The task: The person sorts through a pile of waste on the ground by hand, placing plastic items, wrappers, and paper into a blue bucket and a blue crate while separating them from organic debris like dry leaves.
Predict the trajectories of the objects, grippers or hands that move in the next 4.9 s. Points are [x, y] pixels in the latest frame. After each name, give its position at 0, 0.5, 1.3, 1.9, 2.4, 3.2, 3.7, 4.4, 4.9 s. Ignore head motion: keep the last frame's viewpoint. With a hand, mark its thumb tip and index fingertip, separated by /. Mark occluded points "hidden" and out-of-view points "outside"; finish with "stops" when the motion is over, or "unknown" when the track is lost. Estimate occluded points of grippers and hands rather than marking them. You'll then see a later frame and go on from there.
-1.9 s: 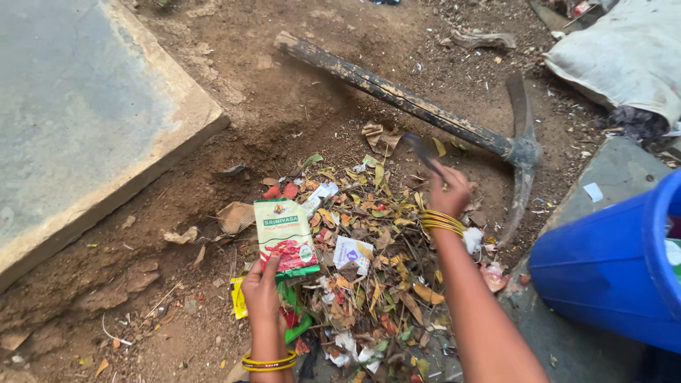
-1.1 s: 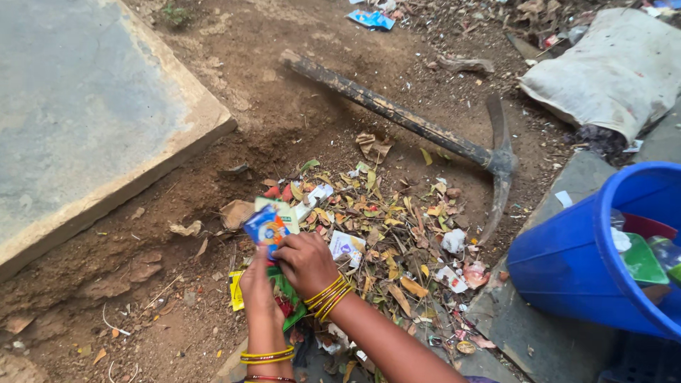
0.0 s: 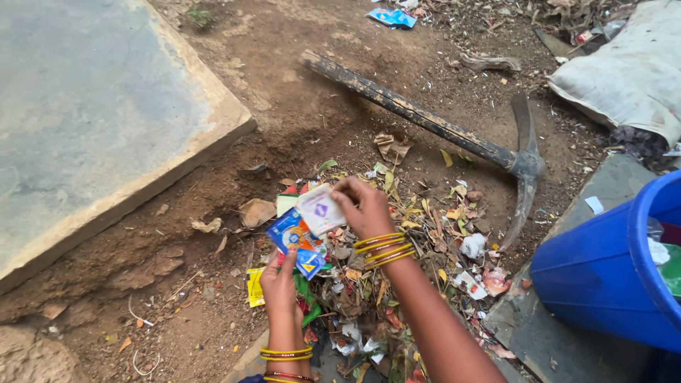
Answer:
cream and green spice packet: [289, 209] [261, 216] [186, 247] [191, 235] [347, 183] [459, 189] [514, 219] [627, 275] [596, 297]
blue Horlicks sachet: [295, 240] [256, 250] [191, 278] [196, 267] [338, 245] [444, 216] [500, 239] [639, 341] outside
white sachet with purple logo: [320, 210] [266, 239] [194, 267] [203, 252] [358, 210] outside hidden hidden hidden
left hand: [290, 251]/[289, 241] [263, 256]/[263, 247] [193, 285]/[194, 278] [201, 270]/[201, 265] [349, 223]/[344, 213] [412, 200]/[411, 192] [453, 224]/[455, 222] [554, 291]/[551, 289] [552, 287]/[548, 282]
right hand: [335, 195]/[335, 196] [296, 220]/[299, 215] [262, 314]/[248, 300] [261, 253]/[258, 243] [390, 218]/[390, 208] outside outside [659, 326]/[657, 296] outside

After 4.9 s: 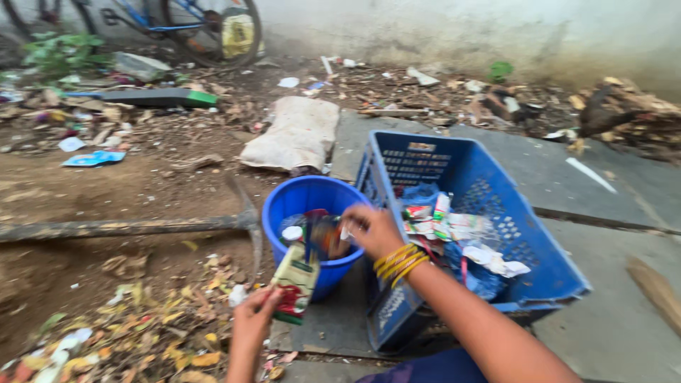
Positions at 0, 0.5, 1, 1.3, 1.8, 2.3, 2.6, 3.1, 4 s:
cream and green spice packet: [295, 283] [241, 271] [236, 276] [287, 282] [350, 198] [436, 223] [437, 235] [440, 260] [440, 260]
blue Horlicks sachet: [328, 237] [426, 201] [421, 251] [421, 251] [421, 251] [421, 251] hidden hidden hidden
left hand: [278, 294]/[281, 292] [223, 288]/[227, 285] [217, 292]/[221, 287] [268, 293]/[270, 289] [252, 289]/[251, 275] [217, 291]/[220, 280] [187, 298]/[188, 287] [105, 364]/[107, 346] outside
right hand: [346, 226]/[346, 221] [445, 195]/[450, 196] [365, 218]/[370, 199] [308, 259]/[307, 237] [379, 197]/[378, 192] [457, 215]/[468, 214] [433, 211]/[444, 195] [256, 238]/[250, 226] [220, 360]/[217, 349]

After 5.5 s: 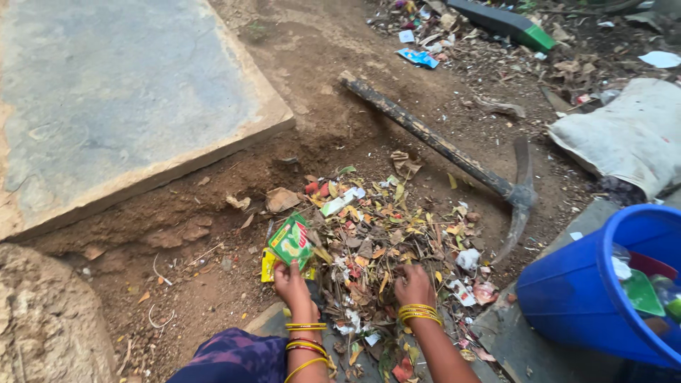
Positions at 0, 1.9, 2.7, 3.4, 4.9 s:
green Mountain Dew label: [292, 242] [645, 258] [638, 264] stops
yellow wrapper: [272, 266] [272, 266] [272, 266] [294, 262] [374, 216]
right hand: [399, 278]/[400, 267] [647, 265]/[656, 306] [463, 233]/[480, 227] [448, 284]/[463, 274] [413, 220]/[418, 206]

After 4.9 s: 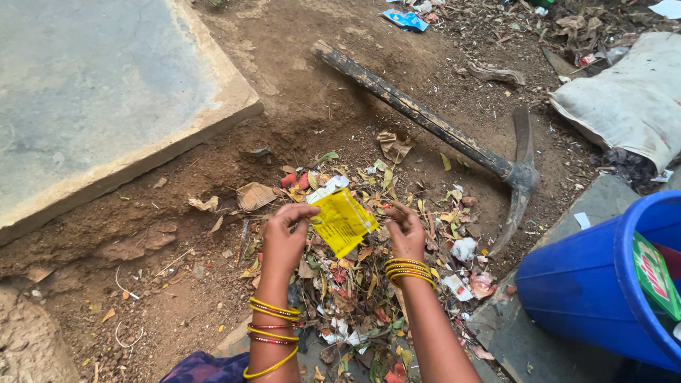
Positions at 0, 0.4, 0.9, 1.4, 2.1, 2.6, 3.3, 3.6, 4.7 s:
yellow wrapper: [342, 221] [343, 220] [342, 221] [361, 219] outside outside hidden hidden hidden
bunch of dry leaves and twigs: [356, 271] [356, 271] [356, 271] [356, 271] [356, 271] [356, 271] [356, 271] [356, 271] [336, 198]
left hand: [305, 219]/[315, 210] [307, 219]/[313, 205] [303, 234]/[317, 231] [300, 241]/[321, 222] [403, 221]/[411, 196] [365, 203]/[375, 184] [286, 245]/[267, 230] [278, 275]/[260, 270] [327, 250]/[301, 222]
right hand: [389, 221]/[394, 205] [379, 229]/[379, 213] [389, 218]/[382, 214] [397, 219]/[408, 199] outside outside [434, 234]/[476, 212] [411, 251]/[438, 241] [368, 229]/[385, 202]

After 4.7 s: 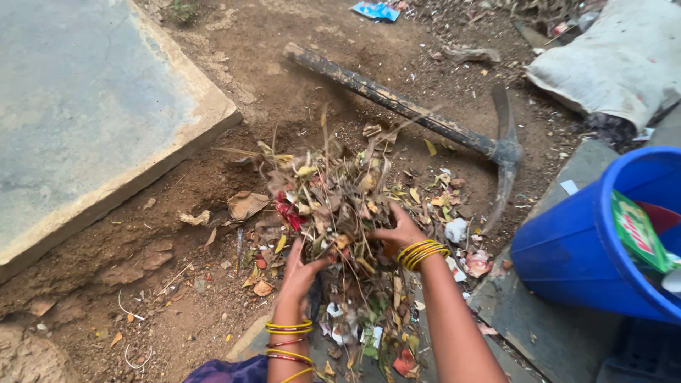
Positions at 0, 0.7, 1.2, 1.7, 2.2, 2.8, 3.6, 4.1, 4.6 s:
piece of pale rope: hidden hidden hidden [357, 255] [357, 255] [357, 255] [353, 218] [476, 134] [677, 65]
bunch of dry leaves and twigs: [335, 207] [362, 244] [347, 240] [360, 246] stops
left hand: [332, 262]/[301, 235] [321, 266]/[305, 249] [310, 262]/[289, 254] [309, 278]/[297, 262] [306, 262]/[294, 248] [305, 256]/[292, 241] [377, 251]/[361, 225] [354, 264]/[351, 243] [326, 267]/[320, 247]
right hand: [372, 235]/[386, 204] [411, 239]/[426, 213] [317, 295]/[313, 272] [412, 264]/[418, 240] [414, 248]/[417, 218] [363, 270]/[373, 262] [365, 200]/[368, 190] [556, 41]/[535, 41] outside

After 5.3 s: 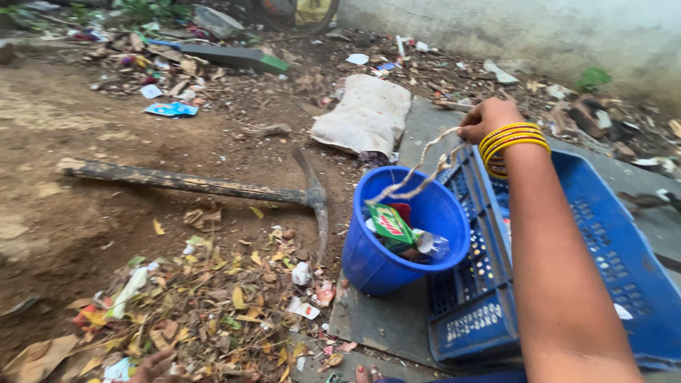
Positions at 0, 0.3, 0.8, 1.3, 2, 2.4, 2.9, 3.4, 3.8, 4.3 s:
piece of pale rope: [426, 165] [515, 166] hidden hidden hidden hidden hidden hidden hidden hidden
left hand: [189, 357]/[177, 342] [185, 349]/[174, 335] [174, 330]/[163, 314] [168, 372]/[141, 344] [125, 351]/[113, 338] [155, 331]/[160, 324] [125, 358]/[94, 357] [131, 353]/[107, 351] [142, 341]/[148, 333] [131, 340]/[144, 321]
right hand: [464, 134]/[467, 127] [559, 141]/[565, 129] [388, 175]/[383, 162] [295, 240]/[290, 230] [227, 312]/[236, 310] [190, 322]/[201, 317] [208, 327]/[203, 323] [217, 301]/[214, 302] [205, 292]/[208, 288] [195, 323]/[195, 321]

